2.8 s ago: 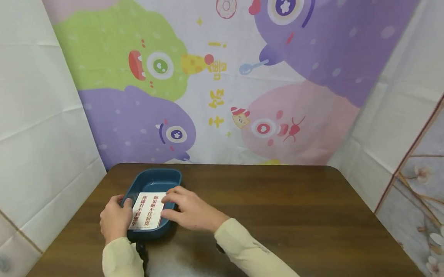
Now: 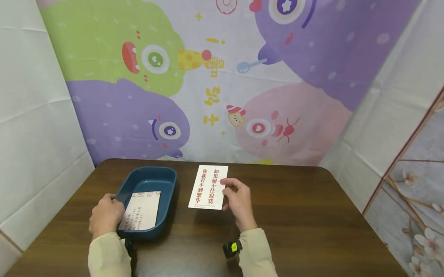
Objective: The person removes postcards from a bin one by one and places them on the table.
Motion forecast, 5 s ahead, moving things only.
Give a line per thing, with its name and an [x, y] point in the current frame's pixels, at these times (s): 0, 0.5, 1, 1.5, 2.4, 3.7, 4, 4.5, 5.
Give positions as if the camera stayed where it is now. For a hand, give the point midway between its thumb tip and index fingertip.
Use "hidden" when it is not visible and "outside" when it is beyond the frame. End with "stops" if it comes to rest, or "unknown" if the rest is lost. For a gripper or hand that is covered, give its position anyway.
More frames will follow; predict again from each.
white postcard with two columns of bold red characters: [209, 187] [202, 197] [199, 205] [194, 205] [192, 206] stops
right hand: [220, 184] [213, 191] [207, 195] [202, 196] [198, 200] [196, 202] [196, 202] [186, 195] [133, 196]

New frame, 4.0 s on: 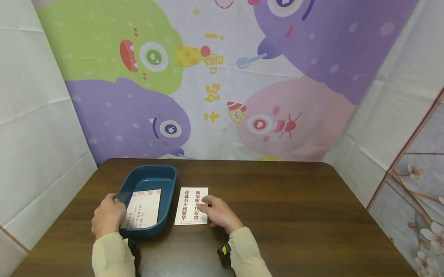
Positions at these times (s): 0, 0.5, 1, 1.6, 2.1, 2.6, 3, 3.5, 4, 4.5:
white postcard with thin text columns and red patterned edge: [142, 209] [142, 209] [142, 209] [139, 211] [139, 200] [137, 200] [138, 199] [137, 198] [138, 198] [182, 176]
right hand: [198, 200] [187, 193] [135, 195] [134, 199] [140, 200] [141, 199] [143, 198] [144, 194] [145, 192] [194, 178]

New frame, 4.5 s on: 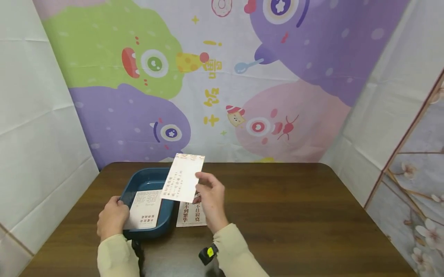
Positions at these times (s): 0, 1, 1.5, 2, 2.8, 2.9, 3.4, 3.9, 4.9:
white postcard with thin text columns and red patterned edge: [183, 178] [208, 205] [205, 206] stops
right hand: [195, 180] [217, 196] [214, 195] [212, 195] [211, 195] [212, 195] [212, 195] [212, 195] [209, 192]

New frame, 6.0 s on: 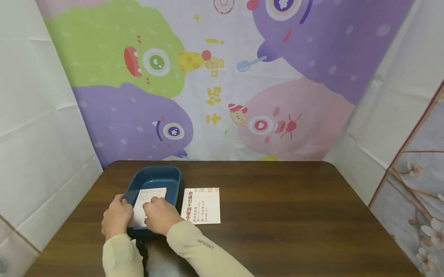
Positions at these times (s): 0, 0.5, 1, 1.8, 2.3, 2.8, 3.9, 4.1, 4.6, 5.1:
white postcard with faint pattern and two short red lines: [144, 204] [145, 204] [145, 203] [149, 198] [148, 197] [185, 180] [225, 187] [223, 189] [215, 199] [212, 203]
right hand: [149, 211] [149, 215] [150, 214] [147, 205] [146, 203] [184, 191] [231, 182] [230, 183] [221, 190] [218, 193]

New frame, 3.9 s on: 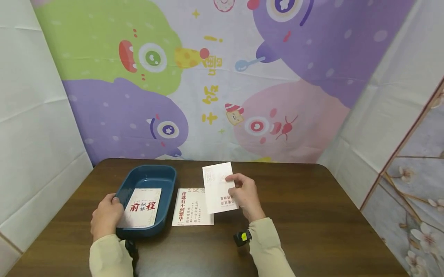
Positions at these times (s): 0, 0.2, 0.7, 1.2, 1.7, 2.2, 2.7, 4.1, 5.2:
white postcard with faint pattern and two short red lines: [220, 188] [218, 190] [209, 200] [206, 204] stops
right hand: [225, 183] [224, 184] [216, 190] [212, 194] [211, 194] [211, 194] [212, 194] [211, 194] [209, 197]

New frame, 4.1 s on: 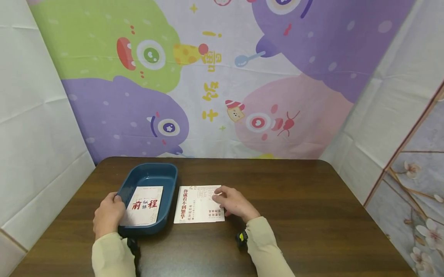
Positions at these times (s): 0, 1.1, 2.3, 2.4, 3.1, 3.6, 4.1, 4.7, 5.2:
white postcard with large red 前程 lettering: [144, 205] [144, 205] [144, 205] [136, 206] [139, 203] [143, 198] [145, 195] [157, 179] [222, 165]
right hand: [212, 192] [211, 195] [137, 203] [138, 208] [140, 214] [135, 205] [136, 202] [168, 172] [229, 162]

